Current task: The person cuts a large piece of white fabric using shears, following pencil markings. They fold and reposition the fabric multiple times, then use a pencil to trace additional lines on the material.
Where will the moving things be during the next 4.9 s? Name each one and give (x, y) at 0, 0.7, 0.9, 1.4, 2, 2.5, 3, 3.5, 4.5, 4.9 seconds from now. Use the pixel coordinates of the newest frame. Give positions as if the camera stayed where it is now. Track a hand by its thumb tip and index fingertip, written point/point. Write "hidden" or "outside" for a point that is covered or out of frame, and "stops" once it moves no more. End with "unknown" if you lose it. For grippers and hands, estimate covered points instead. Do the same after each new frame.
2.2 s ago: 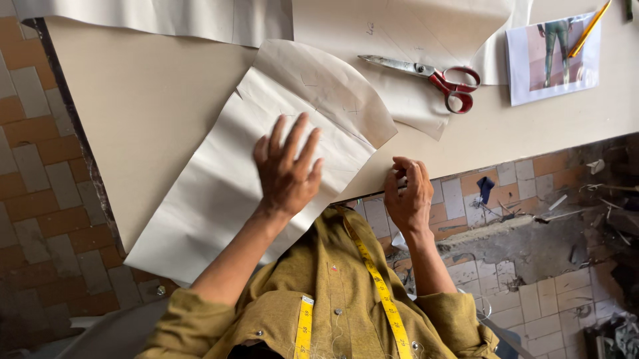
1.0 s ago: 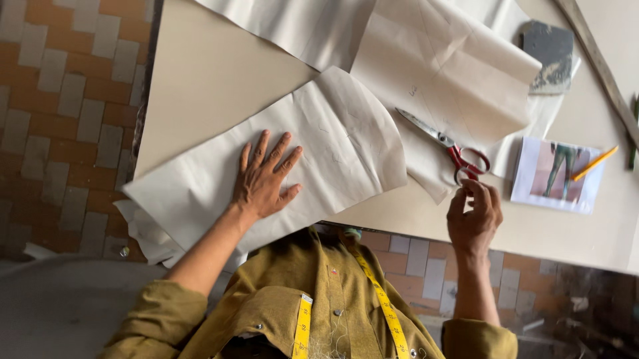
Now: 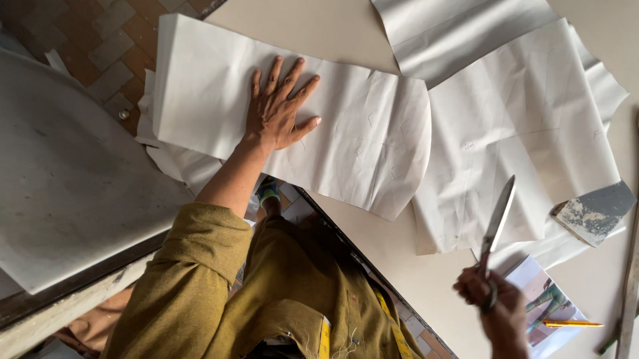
large white fabric pattern piece: (292, 118) (292, 118) (292, 118) (313, 118) (317, 108) (342, 118) (352, 125) (352, 128) (303, 126) (274, 115)
red-handled shears: (489, 244) (473, 246) (481, 237) (481, 237) (481, 237) (481, 237) (481, 237) (481, 237) (481, 241) (423, 279)
left hand: (319, 119)/(316, 77) (325, 112)/(321, 68) (330, 111)/(326, 67) (329, 113)/(327, 70) (335, 112)/(334, 68) (369, 149)/(387, 143) (420, 181)/(445, 202) (411, 180)/(428, 190) (347, 136)/(361, 97) (318, 128)/(313, 85)
right hand: (471, 275)/(465, 274) (451, 271)/(467, 264) (416, 222)/(410, 235) (410, 209)/(413, 220) (379, 205)/(402, 186) (418, 209)/(439, 207) (418, 225)/(424, 207) (423, 238)/(429, 219) (469, 265)/(483, 272) (407, 307)/(406, 308)

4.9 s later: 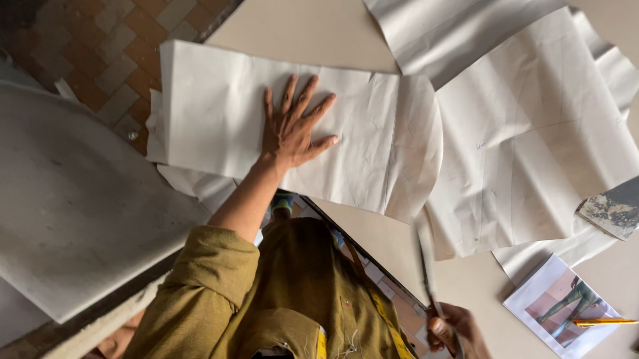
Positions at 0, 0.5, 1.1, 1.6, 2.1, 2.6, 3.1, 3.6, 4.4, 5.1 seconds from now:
large white fabric pattern piece: (300, 130) (300, 130) (300, 130) (300, 130) (300, 130) (300, 130) (286, 129) (284, 128) (289, 124) (294, 118)
red-handled shears: (430, 284) (391, 253) (386, 249) (383, 248) (380, 245) (371, 237) (365, 233) (358, 229) (354, 228) (352, 231)
left hand: (336, 139)/(330, 96) (333, 139)/(322, 84) (332, 141)/(322, 86) (332, 141)/(322, 86) (330, 140)/(318, 85) (329, 140)/(318, 86) (326, 131)/(318, 89) (323, 129)/(318, 90) (330, 127)/(326, 94) (336, 127)/(330, 93)
right hand: (426, 314)/(423, 315) (401, 269)/(401, 291) (385, 261)/(389, 279) (378, 261)/(386, 279) (369, 259)/(380, 280) (361, 251)/(366, 270) (350, 243)/(356, 266) (341, 236)/(346, 260) (334, 218)/(338, 244) (332, 211)/(332, 232)

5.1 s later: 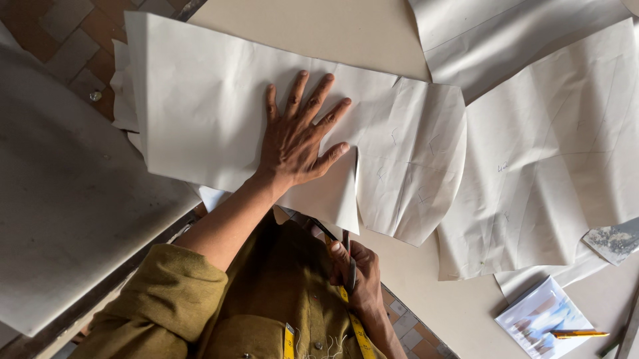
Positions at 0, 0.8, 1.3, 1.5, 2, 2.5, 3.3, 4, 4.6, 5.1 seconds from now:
large white fabric pattern piece: (300, 132) (314, 144) (316, 145) (313, 149) (319, 150) (318, 148) (320, 153) (316, 152) (294, 162) (288, 172)
red-handled shears: (347, 237) (362, 240) (362, 241) (363, 242) (372, 243) (376, 239) (375, 255) (377, 249) (386, 253) (387, 175)
left hand: (348, 145)/(345, 101) (306, 216)/(338, 178) (308, 219)/(339, 177) (314, 222)/(341, 180) (343, 236)/(349, 172) (377, 144)/(400, 113) (380, 145)/(400, 110) (384, 149)/(402, 108) (321, 217)/(343, 177) (314, 225)/(334, 194)
right hand: (334, 242)/(331, 261) (353, 246)/(351, 269) (351, 245)/(348, 267) (354, 242)/(349, 266) (363, 240)/(356, 261) (370, 238)/(364, 259) (367, 224)/(353, 261) (371, 215)/(361, 257) (368, 225)/(366, 253) (383, 245)/(373, 254)

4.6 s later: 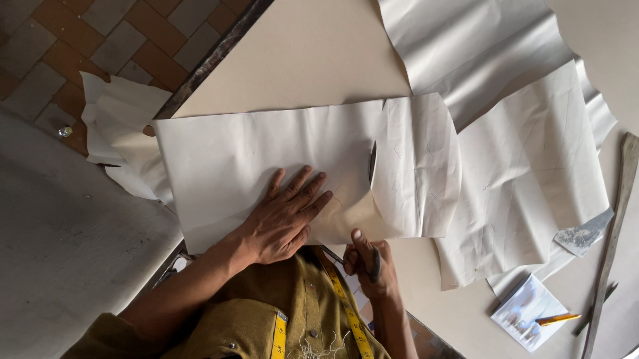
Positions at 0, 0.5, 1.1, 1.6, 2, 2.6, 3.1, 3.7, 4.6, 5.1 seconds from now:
large white fabric pattern piece: (280, 177) (276, 187) (270, 189) (270, 188) (271, 191) (270, 191) (269, 192) (266, 168) (270, 129) (260, 127)
red-handled shears: (374, 259) (367, 185) (365, 254) (370, 249) (365, 246) (359, 240) (360, 238) (373, 181) outside outside
left hand: (309, 229)/(328, 189) (303, 237)/(321, 205) (291, 243)/(316, 208) (300, 246)/(319, 206) (301, 248)/(320, 207) (301, 246)/(320, 206) (302, 250)/(321, 207) (298, 231)/(313, 189) (311, 200)/(314, 162) (297, 194)/(308, 160)
right hand: (356, 234)/(355, 261) (371, 252)/(362, 261) (368, 255)/(359, 261) (362, 243)/(357, 252) (356, 227)/(352, 242) (352, 222)/(347, 234) (359, 227)/(355, 226) (359, 210)/(354, 223) (454, 257)/(477, 245) (466, 208)/(478, 196)

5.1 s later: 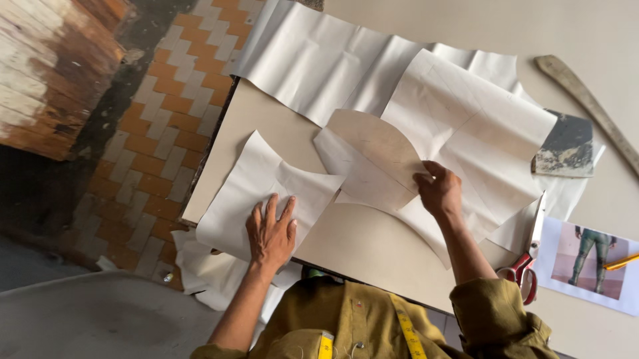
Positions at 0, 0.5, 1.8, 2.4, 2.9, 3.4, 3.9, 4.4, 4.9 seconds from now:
large white fabric pattern piece: (266, 201) (275, 211) (288, 227) (264, 214) stops
small oval white fabric piece: (369, 160) (371, 151) (366, 162) (340, 153) stops
yellow pencil: (622, 262) (622, 262) (622, 262) (585, 265) (552, 267) (363, 208) (364, 203) (331, 169) (324, 169)
left hand: (296, 224)/(293, 199) (309, 236)/(313, 206) (339, 217)/(344, 188) (313, 213)/(318, 185) (310, 204)/(322, 182) (309, 205)/(321, 184) (309, 205)/(319, 184) (306, 210)/(315, 187) (305, 210)/(314, 189)
right hand: (417, 175)/(423, 163) (418, 176)/(418, 171) (372, 222)/(373, 203) unknown

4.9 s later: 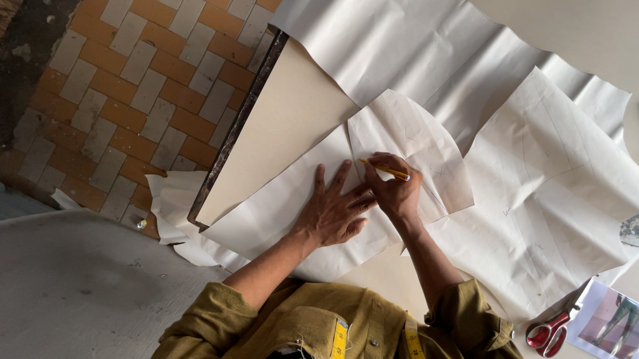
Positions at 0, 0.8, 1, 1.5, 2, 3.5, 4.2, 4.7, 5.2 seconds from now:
small oval white fabric piece: (409, 152) (409, 152) (409, 152) (409, 152) (406, 153) (416, 260) (405, 251) (406, 249) (416, 255)
yellow pencil: (385, 170) (439, 158) (466, 153) (506, 227) (500, 240) (517, 311) (521, 280) (507, 278) (444, 225)
left hand: (364, 223)/(375, 198) (368, 224)/(379, 199) (368, 223)/(379, 200) (372, 221)/(384, 197) (371, 220)/(385, 196) (448, 265)/(465, 231) (435, 247)/(452, 221) (435, 247)/(454, 221) (441, 250)/(457, 216)
right hand: (367, 168)/(370, 162) (411, 149)/(415, 143) (439, 142)/(442, 138) (478, 197)/(477, 183) (460, 208)/(482, 205) (468, 286)/(496, 292) (485, 257)/(481, 249) (474, 262)/(473, 254) (416, 217)/(418, 207)

